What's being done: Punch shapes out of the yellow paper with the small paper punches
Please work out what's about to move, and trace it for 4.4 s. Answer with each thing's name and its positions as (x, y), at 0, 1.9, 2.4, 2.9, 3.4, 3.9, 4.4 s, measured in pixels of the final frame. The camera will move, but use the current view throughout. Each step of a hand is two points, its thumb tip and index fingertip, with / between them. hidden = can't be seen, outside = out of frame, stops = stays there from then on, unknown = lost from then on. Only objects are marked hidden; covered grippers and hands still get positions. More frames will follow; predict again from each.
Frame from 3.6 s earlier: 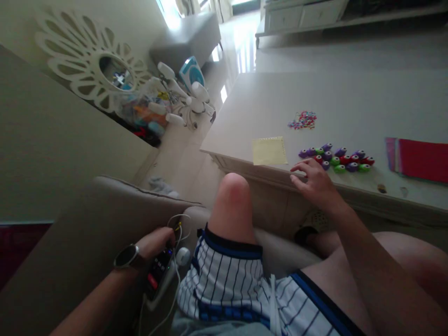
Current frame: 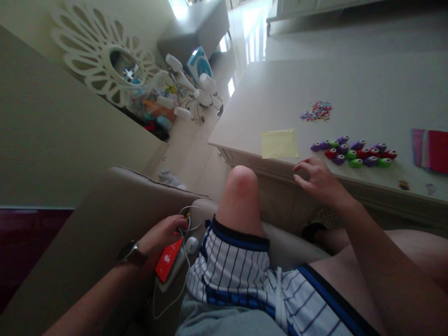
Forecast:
left hand: (183, 226)/(182, 228) (336, 185)/(334, 186) (338, 183)/(336, 185) (333, 177)/(339, 170) (331, 194)/(333, 182) (324, 187)/(323, 180) (326, 188)/(324, 184)

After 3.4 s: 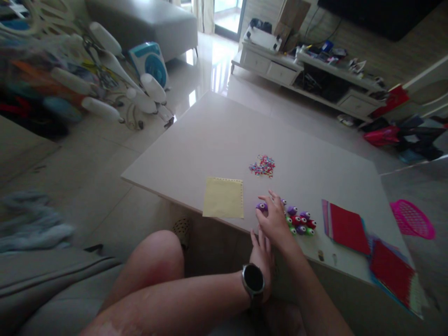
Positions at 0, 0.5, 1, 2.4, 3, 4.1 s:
left hand: (272, 260)/(273, 243) (266, 257)/(266, 244) (268, 259)/(267, 249) (268, 259)/(266, 252) (257, 250)/(257, 233) (262, 244)/(266, 232)
right hand: (260, 209)/(257, 199) (266, 209)/(264, 202) (276, 207)/(273, 204) (267, 210)/(262, 206) (272, 207)/(265, 202) (254, 211)/(251, 211)

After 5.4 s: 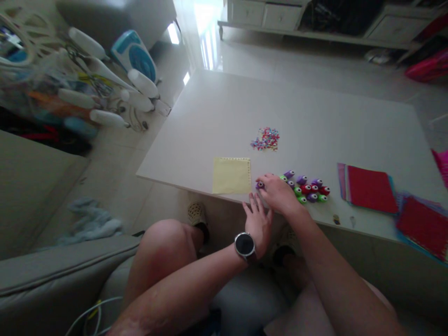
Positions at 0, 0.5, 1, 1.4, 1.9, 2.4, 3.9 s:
purple paper punch: (260, 185) (260, 185) (261, 187) (261, 189) (263, 189) (270, 186) (270, 186)
left hand: (269, 218)/(269, 202) (266, 217)/(268, 202) (242, 200)/(247, 197) stops
right hand: (261, 186)/(257, 184) (261, 186)/(257, 184) (261, 189)/(258, 186) (261, 191)/(259, 189) (264, 192)/(262, 190) (274, 181)/(273, 178) (288, 185)/(283, 180)

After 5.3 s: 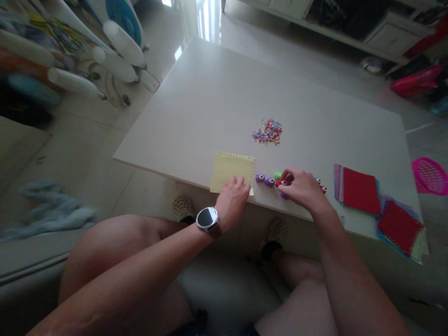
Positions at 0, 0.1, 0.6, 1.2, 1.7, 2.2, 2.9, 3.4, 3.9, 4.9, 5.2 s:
yellow paper sheet: (233, 173) (233, 173) (233, 173) (233, 172) (233, 172) (233, 173) (233, 172) (234, 171) (235, 171) (229, 169) (225, 168)
red paper punch: (279, 184) (272, 187) (268, 187) (260, 190) (258, 190) (256, 191) (254, 192) (252, 191) (252, 191) (273, 185) (257, 187)
left hand: (241, 193)/(245, 195) (241, 193)/(245, 194) (240, 193)/(245, 195) (240, 193)/(246, 192) (241, 193)/(245, 193) (240, 194)/(246, 193) (241, 195)/(245, 196) (239, 195)/(246, 194) (233, 201)/(251, 194) (237, 194)/(241, 187) (239, 189)/(239, 183)
right hand: (279, 185)/(281, 183) (272, 187)/(272, 184) (269, 188)/(266, 175) (259, 189)/(259, 187) (257, 189)/(257, 189) (257, 193)/(254, 189) (253, 192)/(254, 192) (251, 191)/(254, 191) (252, 192)/(253, 188) (275, 186)/(269, 183) (260, 192)/(253, 192)

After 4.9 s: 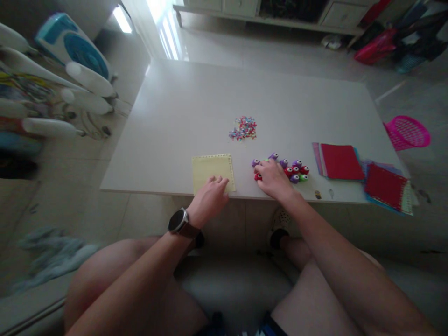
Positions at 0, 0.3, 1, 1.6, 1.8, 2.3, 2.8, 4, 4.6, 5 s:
yellow paper sheet: (213, 173) (208, 172) (212, 171) (216, 171) (217, 171) (222, 172) stops
red paper punch: (258, 176) (243, 182) (259, 178) (259, 178) (259, 178) (255, 180) (204, 167) (156, 161) stops
left hand: (225, 193)/(228, 186) (225, 189)/(225, 183) (227, 192)/(227, 188) (231, 197)/(232, 189) (234, 197)/(236, 190) (239, 190)/(243, 178) (209, 170)/(209, 165) (224, 181)/(220, 161) (227, 187)/(226, 171) (234, 190)/(235, 177)
right hand: (259, 177)/(253, 176) (246, 187)/(240, 188) (278, 159)/(270, 154) (278, 180)/(275, 178) (271, 180)/(267, 176) (257, 185)/(252, 180) (245, 184)/(239, 176) (300, 163)/(298, 159) (285, 177)/(280, 173) (283, 179)/(275, 175)

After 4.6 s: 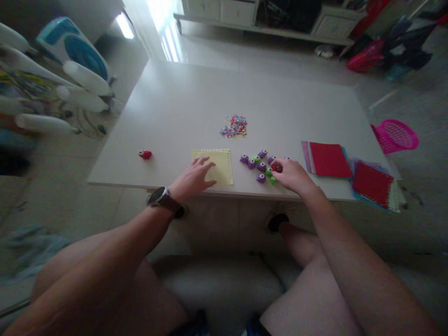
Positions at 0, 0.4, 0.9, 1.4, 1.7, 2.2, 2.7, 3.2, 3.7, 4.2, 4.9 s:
green paper punch: (268, 172) (267, 172) (264, 168) (245, 184) (242, 184) (242, 186) (240, 186) stops
left hand: (215, 182)/(216, 167) (222, 185)/(224, 173) (222, 191)/(229, 186) (225, 187)/(226, 190) (225, 187)/(226, 191) (225, 189)/(227, 191) (226, 191)/(229, 191) (227, 193)/(231, 188) (226, 190)/(231, 188) (224, 193)/(231, 189) (220, 193)/(234, 190)
right hand: (273, 173)/(269, 169) (271, 176)/(264, 171) (266, 171)/(264, 168) (246, 186)/(244, 183) (243, 186)/(243, 183) (243, 185)/(242, 183) (242, 188)/(242, 186) (244, 190)/(239, 187) (243, 190)/(239, 189) (239, 187)/(240, 187) (237, 187)/(237, 188)

